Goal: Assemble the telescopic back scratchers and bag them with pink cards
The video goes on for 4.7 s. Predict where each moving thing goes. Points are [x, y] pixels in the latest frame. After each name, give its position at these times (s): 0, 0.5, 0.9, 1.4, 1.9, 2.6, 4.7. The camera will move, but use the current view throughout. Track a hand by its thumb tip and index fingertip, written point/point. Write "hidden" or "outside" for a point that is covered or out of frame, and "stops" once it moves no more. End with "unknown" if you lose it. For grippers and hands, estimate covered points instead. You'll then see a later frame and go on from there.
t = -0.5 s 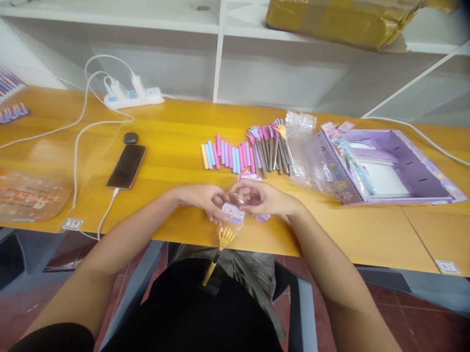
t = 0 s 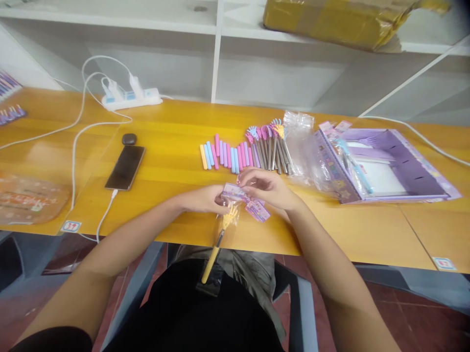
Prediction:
bagged yellow back scratcher: [220, 238] [224, 233] [219, 226] [214, 228] [212, 226] [217, 226] hidden
pink card: [235, 192] [235, 184] [231, 179] [232, 183] [231, 180] [232, 177] hidden
left hand: [233, 216]/[240, 204] [239, 197]/[241, 185] [237, 184]/[237, 182] [237, 188]/[238, 186] [236, 184]/[236, 186] [228, 176]/[229, 185] [212, 162]/[215, 165]
right hand: [243, 189]/[242, 188] [234, 184]/[242, 179] [244, 173]/[235, 175] [235, 179]/[237, 181] [238, 186]/[237, 184] [232, 181]/[239, 173] unknown

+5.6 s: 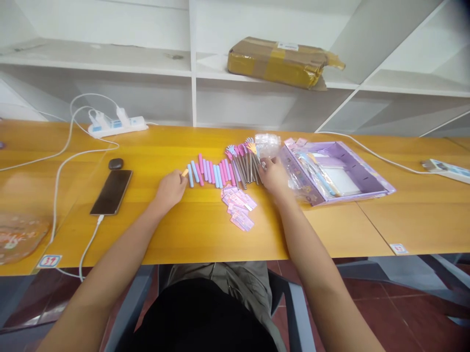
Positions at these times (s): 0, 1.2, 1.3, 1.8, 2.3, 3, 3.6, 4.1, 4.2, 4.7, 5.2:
yellow handle grip: [184, 174] [210, 190] [211, 190] [208, 191] [203, 186] [203, 188] [202, 191] [203, 195] [204, 195] [206, 194] [210, 202]
telescopic rod with yellow claw: [258, 159] [248, 174] [247, 175] [247, 176] [239, 175] [238, 176] [229, 181] [225, 185] [227, 184] [230, 195] [236, 210]
left hand: [184, 176]/[184, 182] [211, 191]/[216, 187] [211, 191]/[217, 187] [208, 193]/[215, 185] [204, 189]/[211, 182] [206, 189]/[209, 187] [207, 192]/[208, 190] [209, 195]/[210, 196] [210, 194]/[211, 194] [209, 197]/[205, 196] [218, 206]/[207, 203]
right hand: [260, 165]/[260, 161] [250, 165]/[244, 175] [249, 166]/[243, 176] [247, 172]/[238, 181] [260, 158]/[256, 168] [255, 164]/[254, 172] [238, 176]/[240, 181] [232, 181]/[233, 186] [233, 180]/[233, 184] [232, 196]/[232, 195] [242, 198]/[236, 192]

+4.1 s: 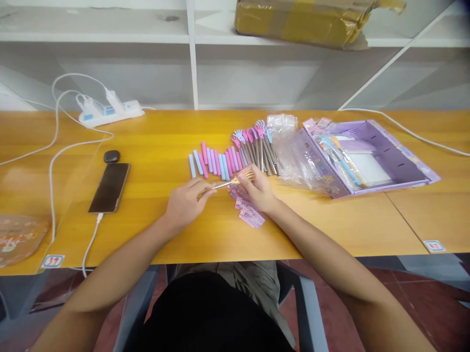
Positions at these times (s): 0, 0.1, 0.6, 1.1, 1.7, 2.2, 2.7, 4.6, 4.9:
yellow handle grip: [206, 190] [207, 190] [209, 188] [215, 200] [119, 198] [125, 209] [151, 193] hidden [131, 210]
telescopic rod with yellow claw: [233, 182] [235, 182] [233, 188] [237, 197] [246, 200] [254, 202] [259, 189] [240, 190] [254, 217]
left hand: [214, 190]/[214, 191] [214, 189]/[215, 188] [214, 192]/[208, 190] [224, 205]/[211, 200] [125, 200]/[111, 204] [131, 209]/[118, 214] [158, 197]/[141, 200] unknown
right hand: [239, 175]/[240, 179] [241, 173]/[240, 177] [240, 190]/[239, 188] [252, 194]/[244, 187] [373, 199]/[348, 186] unknown

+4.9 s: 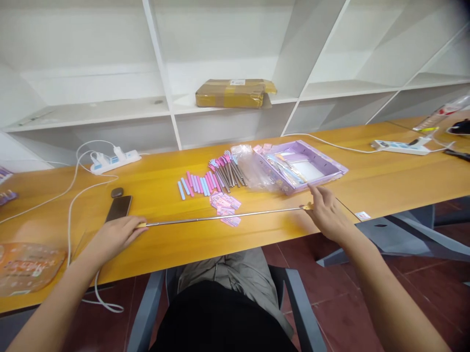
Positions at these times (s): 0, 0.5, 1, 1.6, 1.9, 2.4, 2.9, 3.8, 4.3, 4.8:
yellow handle grip: [140, 226] [139, 238] [167, 217] [196, 224] [200, 225] [187, 216] [182, 211] [146, 224] [160, 220] [204, 201]
telescopic rod with yellow claw: [229, 216] [232, 236] [228, 205] [216, 221] [218, 222] [238, 205] [236, 205] [240, 214] [243, 211] [221, 198]
left hand: [144, 228]/[142, 223] [144, 239]/[142, 239] [172, 221]/[170, 218] [201, 228]/[201, 222] [202, 228]/[204, 223] [151, 213]/[161, 210] [195, 215]/[194, 209] [143, 228]/[147, 225] [156, 223]/[159, 221] [199, 204]/[201, 206]
right hand: [304, 206]/[309, 185] [318, 232]/[315, 231] [278, 196]/[274, 198] [224, 217]/[223, 219] [225, 220]/[223, 221] [273, 199]/[269, 203] [274, 201]/[272, 207] [319, 206]/[318, 205] [315, 206]/[315, 207] [239, 196]/[237, 200]

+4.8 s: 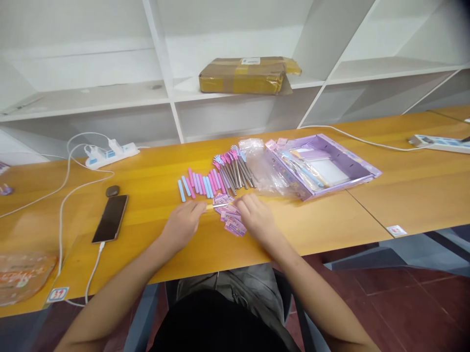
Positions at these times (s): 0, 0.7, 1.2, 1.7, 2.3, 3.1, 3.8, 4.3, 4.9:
yellow handle grip: [206, 207] [193, 199] [192, 199] [190, 198] [232, 181] [216, 196] [211, 205] [193, 197] [191, 204]
telescopic rod with yellow claw: [225, 203] [208, 181] [204, 180] [194, 174] [234, 148] [193, 192] [193, 198] [168, 189] [164, 186]
clear plastic bag: hidden [266, 165] [275, 147] [175, 188] [155, 186] [137, 185] [154, 180] [140, 182] [166, 186]
left hand: [200, 211]/[201, 212] [193, 201]/[193, 193] [194, 202]/[199, 198] [204, 208]/[205, 201] [180, 189]/[184, 192] [162, 181]/[163, 182] [181, 188]/[183, 187] [155, 179]/[159, 178] [186, 190]/[188, 193]
right hand: [246, 202]/[243, 207] [278, 165]/[277, 166] [276, 157]/[273, 158] [197, 193]/[185, 193] [227, 172]/[219, 175] [206, 196]/[207, 197] [197, 204]/[200, 207] [200, 202]/[199, 198] [192, 217]/[204, 195]

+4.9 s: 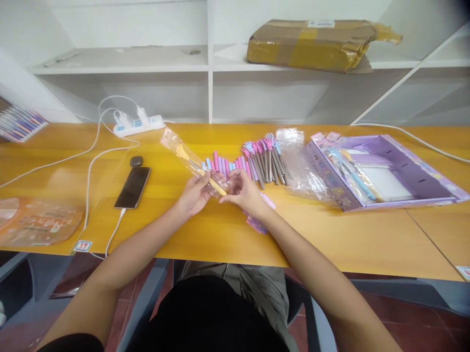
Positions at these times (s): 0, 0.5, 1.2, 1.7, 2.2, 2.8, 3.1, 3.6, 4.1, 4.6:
yellow handle grip: [215, 186] [211, 183] [207, 180] [208, 182] [206, 181] [211, 179] [215, 188] [213, 185] [217, 181] [219, 182]
telescopic rod with yellow claw: [190, 161] [189, 158] [188, 160] [193, 161] [189, 161] [195, 153] [199, 158] [196, 156] [200, 150] [196, 153]
clear plastic bag: [192, 162] [192, 163] [193, 165] [197, 167] [193, 166] [197, 157] [201, 164] [199, 161] [201, 153] [199, 157]
left hand: [212, 171]/[214, 174] [211, 169]/[214, 174] [205, 165]/[208, 171] [209, 168]/[211, 175] [207, 166]/[209, 173] [221, 180]/[221, 182] [219, 177]/[220, 181] [217, 175]/[218, 181] [229, 199]/[226, 183] [228, 193]/[225, 186]
right hand: [216, 200]/[230, 179] [219, 191]/[227, 182] [226, 188]/[224, 191] [223, 201]/[223, 205] [223, 195]/[218, 194] [221, 192]/[220, 193] [229, 188]/[224, 187] [220, 200]/[223, 199] [221, 192]/[226, 182] [223, 186]/[229, 189]

